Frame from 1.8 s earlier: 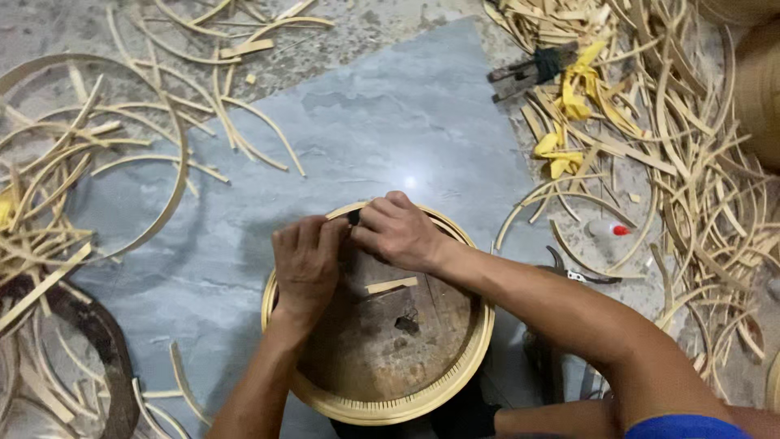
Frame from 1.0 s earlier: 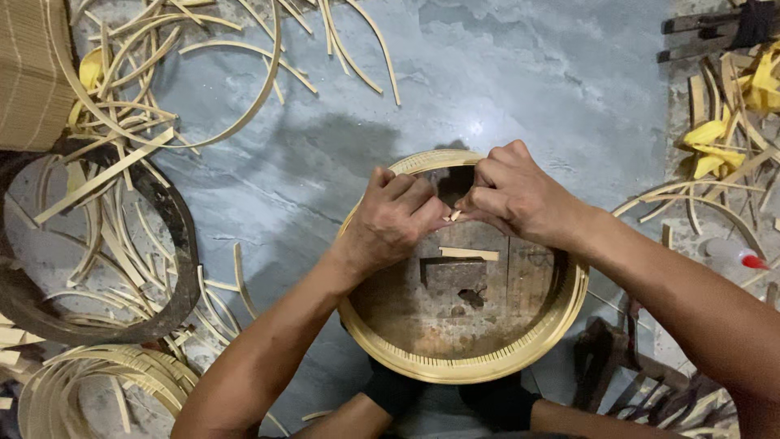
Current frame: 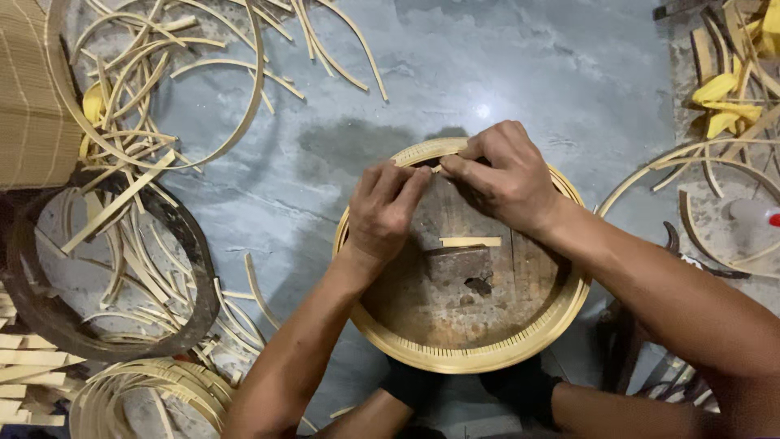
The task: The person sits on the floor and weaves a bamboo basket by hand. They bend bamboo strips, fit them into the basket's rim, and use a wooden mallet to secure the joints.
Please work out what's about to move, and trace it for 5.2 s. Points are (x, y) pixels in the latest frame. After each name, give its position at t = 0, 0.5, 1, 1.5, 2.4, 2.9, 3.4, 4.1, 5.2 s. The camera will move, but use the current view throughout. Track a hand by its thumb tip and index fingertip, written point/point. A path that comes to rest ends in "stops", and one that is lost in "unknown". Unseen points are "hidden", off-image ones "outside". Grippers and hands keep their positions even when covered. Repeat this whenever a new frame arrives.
woven bamboo basket body: (462, 256) (467, 272) (459, 252) stops
small flat bamboo piece: (470, 241) (470, 241) (470, 241) (470, 241) (417, 252) (349, 316) hidden hidden (470, 129)
dark wooden mallet bar: hidden hidden hidden hidden hidden (533, 297) (408, 325) (392, 245) (556, 136)
left hand: (417, 186)/(426, 167) (431, 164)/(424, 148) (415, 205)/(398, 170) (301, 324)/(302, 308) (419, 260)/(417, 245) (352, 328)/(348, 316) (350, 320)/(350, 307) (338, 240)/(341, 233) (466, 142)/(484, 122)
right hand: (445, 174)/(446, 162) (448, 171)/(453, 153) (491, 187)/(484, 148) (667, 316)/(659, 297) (585, 338)/(600, 313) (554, 358)/(554, 303) (450, 360)/(409, 336) (444, 283)/(406, 247) (566, 209)/(603, 134)

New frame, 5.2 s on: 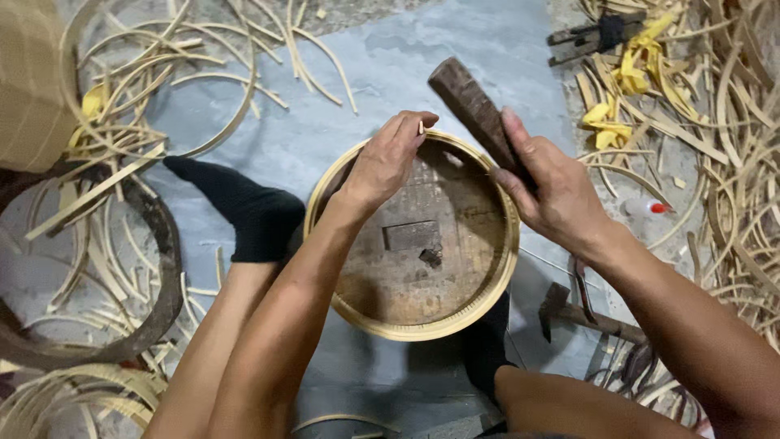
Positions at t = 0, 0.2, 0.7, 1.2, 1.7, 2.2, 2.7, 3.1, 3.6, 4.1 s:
small flat bamboo piece: (420, 127) (436, 135) (473, 156) (484, 158) (481, 174) (498, 198) (499, 217) (499, 231) hidden hidden
dark wooden mallet bar: (481, 122) (475, 139) (576, 138) (561, 169) (604, 171) (593, 202) (562, 213) (605, 224) (545, 269) (514, 287)
left hand: (418, 135)/(430, 119) (417, 131)/(429, 119) (477, 164)/(491, 149) (481, 165)/(494, 150) (489, 179)/(501, 172) (489, 202)/(516, 191) (496, 200)/(502, 194) (505, 240)/(513, 235) (485, 245)/(495, 240) (453, 278)/(454, 274)
right hand: (495, 177)/(507, 108) (498, 190)/(497, 130) (566, 196)/(597, 130) (561, 227)/(585, 170) (580, 231)/(617, 173) (586, 257)/(617, 200) (574, 267)/(586, 216) (593, 274)/(625, 221) (578, 305)/(580, 265) (567, 313)/(538, 280)

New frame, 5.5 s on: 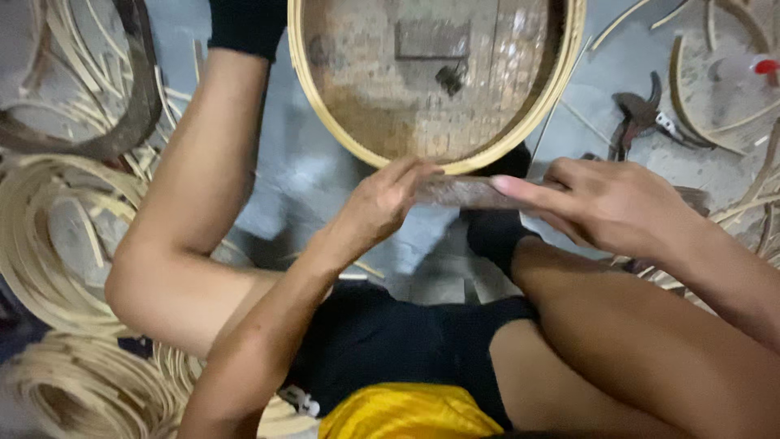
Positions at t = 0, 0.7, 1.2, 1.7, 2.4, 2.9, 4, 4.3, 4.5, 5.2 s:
woven bamboo basket body: (436, 61) (436, 61) (436, 61) (436, 61) (436, 61) (436, 68) (226, 214) (296, 205) (361, 175) (370, 109)
round wooden mold with handle: (434, 55) (434, 55) (434, 55) (434, 55) (434, 55) (434, 55) (459, 89) (490, 33) outside outside
dark wooden mallet bar: (475, 193) (438, 178) (401, 149) (380, 94) (581, 187) stops
left hand: (410, 194)/(436, 167) (367, 181)/(385, 160) (326, 157)/(334, 137) (305, 82)/(314, 73) (202, 31)/(249, 12) (305, 82)/(321, 77) (66, 274)/(49, 248) (176, 249)/(160, 232) (252, 207)/(250, 192) (252, 91)/(228, 62)
right hand: (540, 222)/(506, 187) (490, 203)/(447, 164) (436, 185)/(402, 145) (424, 135)/(397, 73) (635, 85)/(623, 63) (559, 29)/(542, 37) (411, 126)/(414, 66) (437, 69)/(435, 17) outside (649, 219)/(656, 209)

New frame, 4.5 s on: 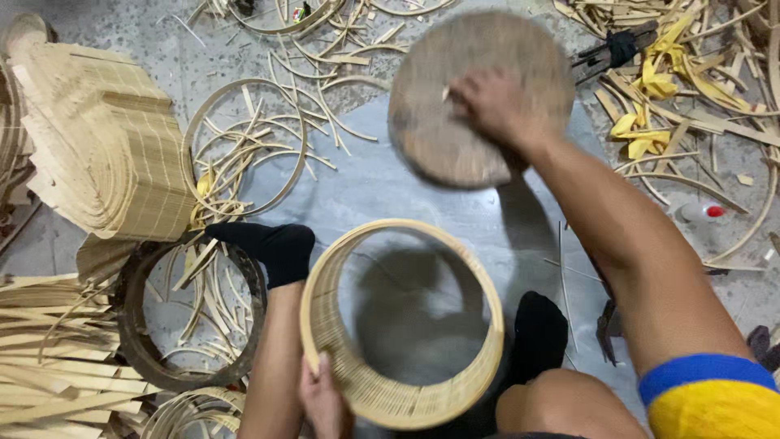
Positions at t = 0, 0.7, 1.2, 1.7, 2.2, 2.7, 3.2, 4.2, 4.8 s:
woven bamboo basket body: (402, 323) (401, 276) (416, 292) (385, 264) (436, 256) (426, 233) (422, 243) (404, 413) outside
metal hammer with wooden handle: (633, 323) (633, 323) (644, 368) (745, 411) (751, 329) hidden hidden (670, 293) hidden
left hand: (325, 358)/(324, 347) (325, 277)/(312, 262) (338, 280)/(335, 273) (358, 284)/(362, 277) (330, 285)/(341, 274) (344, 231)/(361, 220) (348, 233)/(360, 219) (372, 373)/(391, 346) outside/(340, 432)
right hand: (449, 118)/(448, 83) (676, 334)/(681, 323) (658, 378)/(661, 367) outside/(777, 390) outside (468, 253)/(467, 241) (459, 249)/(463, 237) (739, 420)/(743, 396) outside

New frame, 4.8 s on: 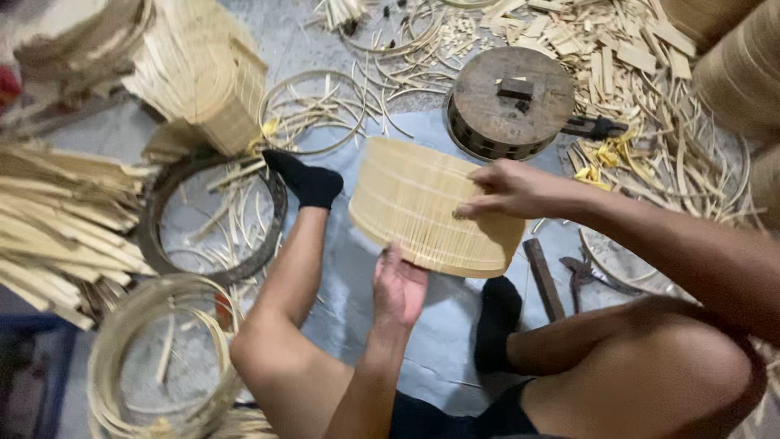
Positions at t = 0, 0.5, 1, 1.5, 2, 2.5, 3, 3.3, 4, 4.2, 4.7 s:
woven bamboo basket body: (436, 207) (429, 230) (426, 223) (419, 224) (421, 228) (396, 209) (418, 227) (427, 227) (402, 220) (400, 227) (410, 222)
left hand: (388, 244)/(399, 225) (384, 253)/(391, 230) (379, 259)/(391, 235) (389, 262)/(398, 242) (377, 260)/(389, 237) (386, 261)/(399, 238) (369, 263)/(380, 241) (366, 261)/(385, 239) (347, 262)/(361, 235) (369, 271)/(378, 240) (374, 274)/(390, 245)
right hand: (462, 214)/(470, 209) (458, 227)/(465, 224) (456, 224)/(466, 217) (460, 228)/(468, 226) (439, 233)/(442, 225) (438, 223)/(447, 219) (467, 231)/(476, 222) (465, 226)/(479, 212) (451, 226)/(467, 206) (451, 238)/(444, 220) (455, 236)/(448, 212)

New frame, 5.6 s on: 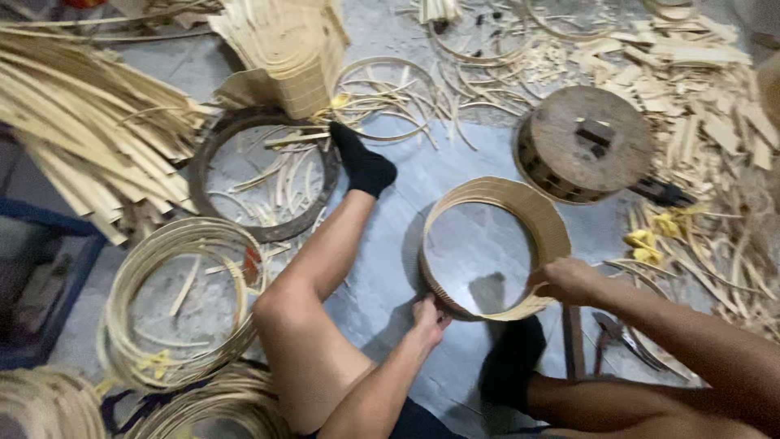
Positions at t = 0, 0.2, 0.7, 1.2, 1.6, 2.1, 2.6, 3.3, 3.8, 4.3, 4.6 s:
woven bamboo basket body: (495, 249) (511, 250) (508, 232) (508, 232) (508, 232) (523, 216) (515, 226) (522, 226) (517, 232) (508, 239) (508, 239)
thin bamboo hoop: (384, 99) (384, 99) (410, 55) (564, 91) (601, 204) (581, 178) (570, 166) (572, 160) (575, 158) (564, 174) (563, 178)
left hand: (431, 289)/(438, 290) (406, 239)/(413, 239) (399, 119)/(396, 112) (437, 117)/(447, 125) (475, 185)/(477, 182) (463, 203)/(457, 194) (472, 193)/(471, 185) (472, 175)/(471, 172) (492, 163)/(492, 163) (482, 166)/(485, 173) (482, 169)/(485, 174)
right hand: (538, 296)/(530, 290) (580, 273)/(573, 263) unknown

